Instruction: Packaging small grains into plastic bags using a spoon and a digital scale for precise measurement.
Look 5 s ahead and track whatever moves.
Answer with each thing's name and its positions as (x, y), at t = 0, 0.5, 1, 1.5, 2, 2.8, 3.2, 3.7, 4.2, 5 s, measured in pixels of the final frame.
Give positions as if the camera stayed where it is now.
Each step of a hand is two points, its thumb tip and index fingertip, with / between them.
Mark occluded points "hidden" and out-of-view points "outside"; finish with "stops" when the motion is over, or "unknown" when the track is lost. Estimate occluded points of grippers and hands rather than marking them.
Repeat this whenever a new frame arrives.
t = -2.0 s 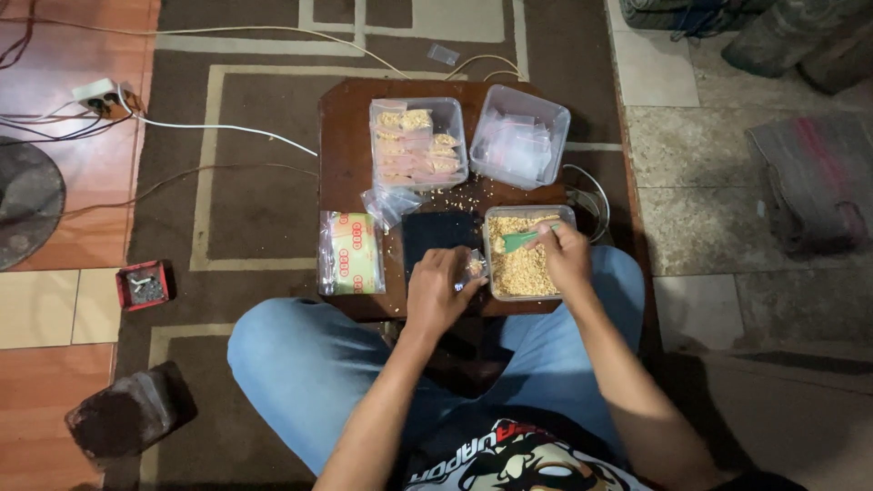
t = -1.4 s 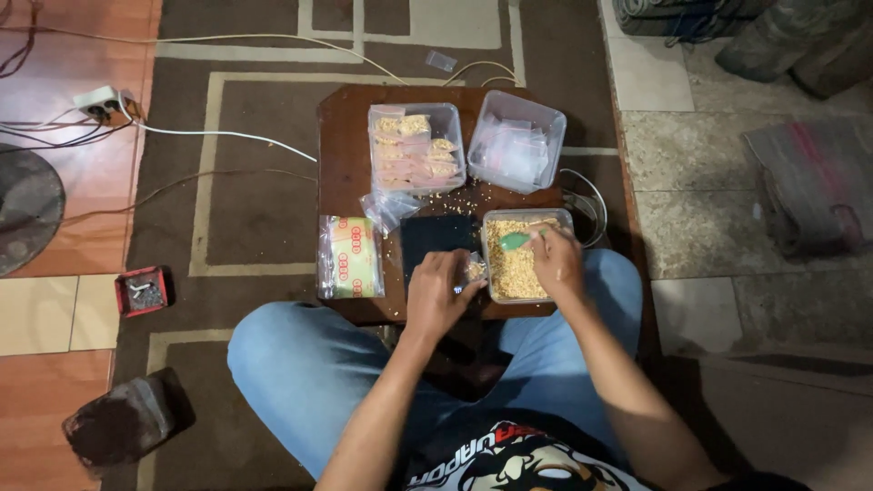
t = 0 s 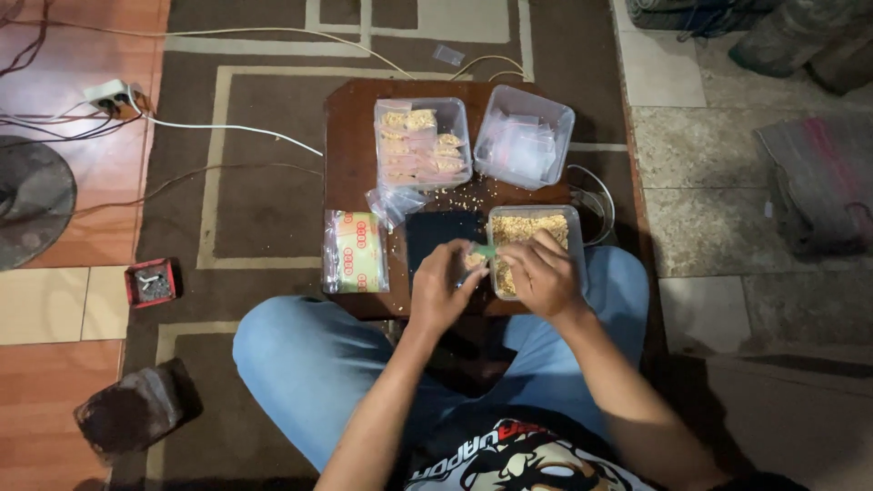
green plastic spoon: (488, 252) (515, 240) (516, 241) (524, 238) (530, 232) (527, 249) (527, 248) (528, 248) (529, 248) (496, 237)
small clear zip bag: (473, 261) (451, 252) (446, 243) (442, 244) (448, 246) hidden hidden (447, 257) (450, 256) (456, 254)
left hand: (487, 275)/(468, 247) (468, 266)/(446, 242) (462, 260)/(438, 217) (457, 258)/(436, 217) (455, 261)/(444, 220) (463, 264)/(456, 228) (457, 273)/(458, 230) (447, 278)/(454, 228) (450, 272)/(458, 233) (465, 267)/(452, 220)
right hand: (506, 251)/(499, 254) (540, 235)/(525, 241) (534, 238)/(517, 242) (541, 234)/(525, 239) (549, 229)/(535, 231) (538, 239)/(528, 247) (542, 239)/(528, 247) (544, 240)/(529, 247) (544, 238)/(529, 246) (516, 239)/(506, 239)

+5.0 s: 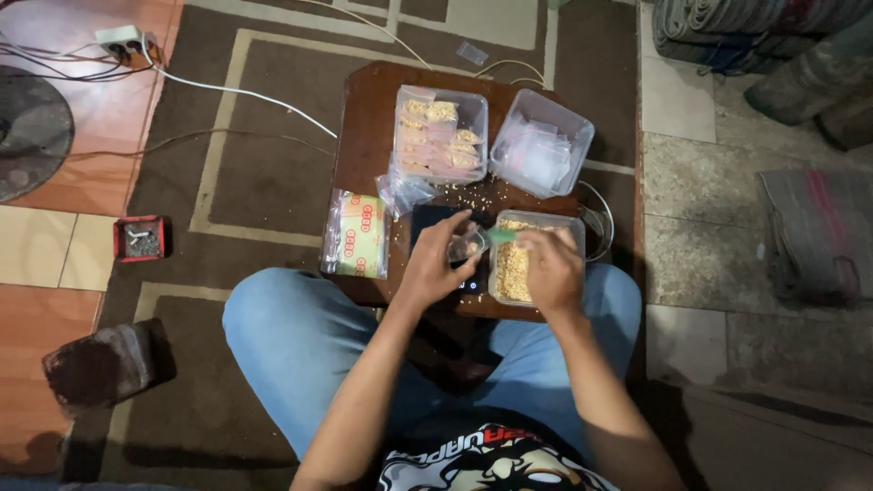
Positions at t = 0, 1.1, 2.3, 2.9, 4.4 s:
green plastic spoon: (506, 236) (539, 235) (568, 235) stops
small clear zip bag: (468, 245) (457, 238) (466, 242) (502, 261) (466, 207)
left hand: (475, 260)/(470, 210) (465, 259)/(465, 214) (476, 251)/(463, 250) (505, 258)/(494, 259) (394, 328)/(373, 296)
right hand: (529, 239)/(520, 238) (565, 232)/(552, 232) (560, 249)/(573, 241) (509, 254)/(511, 258) (489, 191)/(466, 191)

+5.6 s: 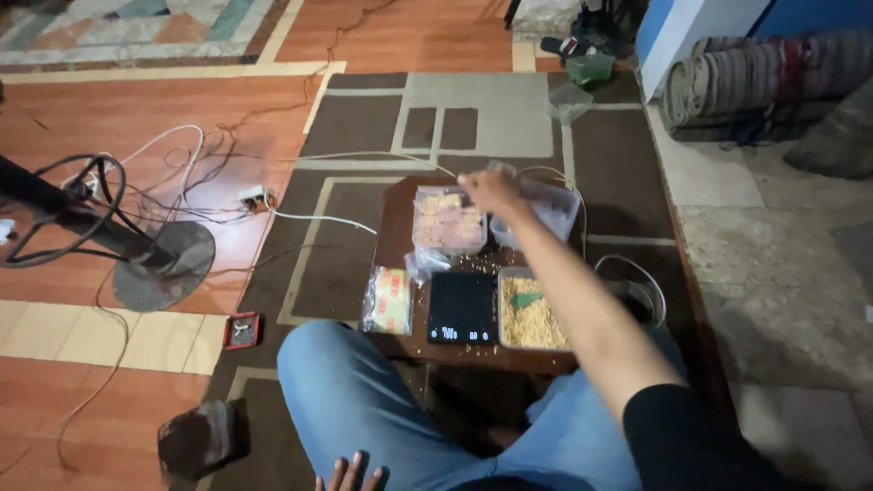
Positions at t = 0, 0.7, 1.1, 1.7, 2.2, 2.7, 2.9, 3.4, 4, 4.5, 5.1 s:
small clear zip bag: hidden hidden hidden (483, 288) (453, 307) (454, 311) (457, 313) (457, 314) (453, 328) stops
left hand: (380, 471)/(374, 462) outside/(354, 475) outside/(356, 457) (423, 367)/(414, 354) (456, 315)/(444, 305) (443, 318)/(446, 323) (444, 320)/(450, 322) (453, 327)/(448, 338) (452, 322)/(442, 317) (459, 317)/(433, 289) (460, 332)/(461, 323)
right hand: (469, 177)/(481, 195) (537, 223)/(538, 204) (543, 213)/(536, 199) (478, 293)/(482, 289) (466, 297)/(448, 278) (474, 295)/(470, 304) (475, 294)/(473, 303) (456, 321)/(443, 326) (455, 330)/(458, 318) (462, 332)/(465, 320) (453, 332)/(456, 328)

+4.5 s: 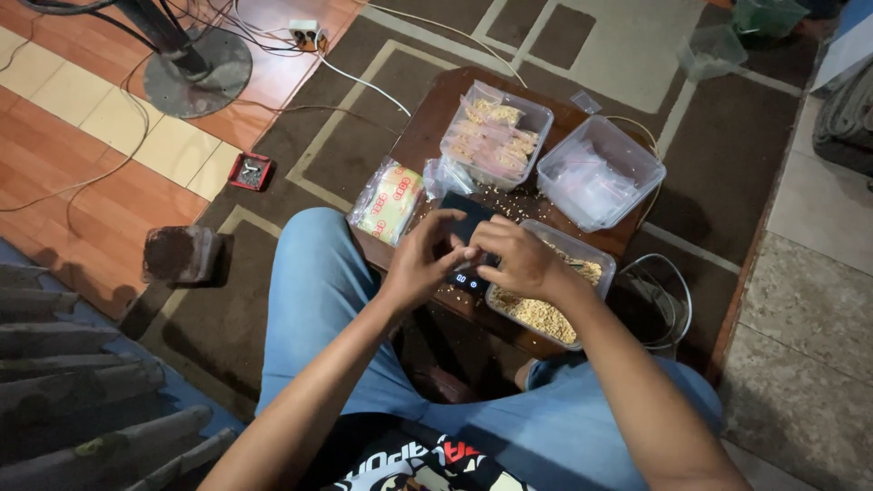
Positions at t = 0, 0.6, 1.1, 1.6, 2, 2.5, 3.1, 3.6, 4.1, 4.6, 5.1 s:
green plastic spoon: (576, 263) (576, 263) (576, 263) (576, 263) (553, 261) (538, 262) (527, 262) (540, 256) (504, 252) (527, 262) (544, 254)
small clear zip bag: (464, 254) (467, 256) (458, 259) (459, 254) (466, 262) (454, 262) (461, 268) (483, 270) (487, 258) (471, 252) (486, 266)
left hand: (476, 253)/(462, 214) (471, 269)/(476, 261) (474, 278)/(467, 263) (469, 273)/(464, 256) (476, 282)/(471, 260) (472, 283)/(464, 249) (479, 293)/(470, 260) (493, 293)/(491, 256) (500, 275)/(492, 241) (491, 272)/(475, 235) (495, 289)/(494, 249)
right hand: (474, 270)/(481, 260) (463, 266)/(469, 263) (462, 297)/(468, 275) (548, 261)/(561, 250) (562, 268)/(571, 262) (567, 256)/(570, 265) (534, 255)/(546, 256) (558, 250)/(556, 255) (516, 245)/(516, 247) (531, 249)/(533, 248) (557, 249)/(551, 245)

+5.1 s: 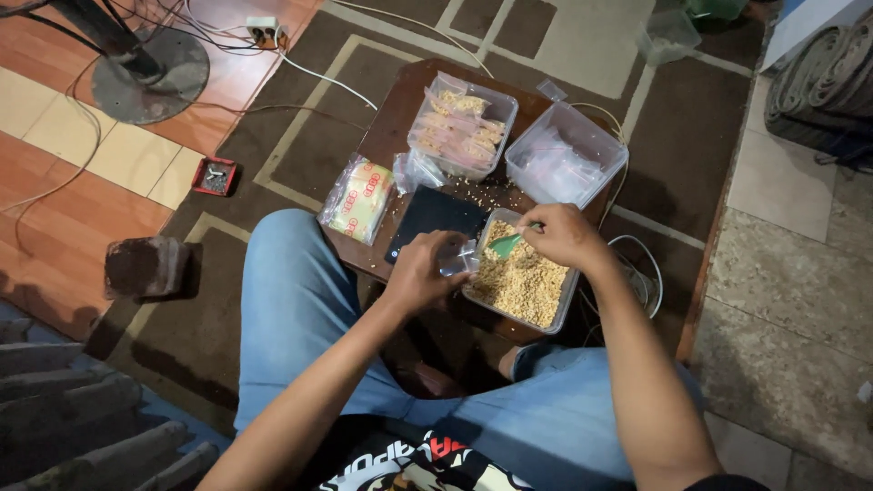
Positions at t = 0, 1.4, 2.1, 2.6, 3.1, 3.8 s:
green plastic spoon: (509, 243) (501, 238) (494, 252) (512, 240) (475, 237) (510, 251)
right hand: (527, 236)/(522, 233) (517, 231)/(512, 228) (501, 240)/(501, 237) (528, 229)/(521, 229) (493, 227)/(487, 227) (522, 238)/(519, 242)

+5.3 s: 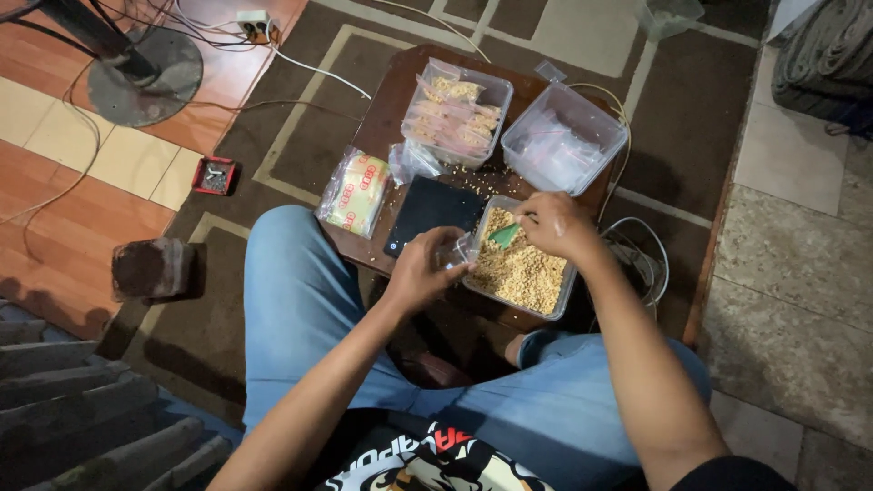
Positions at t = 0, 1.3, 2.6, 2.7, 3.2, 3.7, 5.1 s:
green plastic spoon: (507, 233) (509, 233) (502, 234) (507, 230) (511, 221) (476, 231) (499, 213)
right hand: (522, 221)/(517, 221) (524, 221)/(517, 222) (509, 222)/(515, 225) (517, 218)/(516, 220) (526, 211)/(519, 210) (496, 214)/(488, 220) (518, 205)/(514, 197)

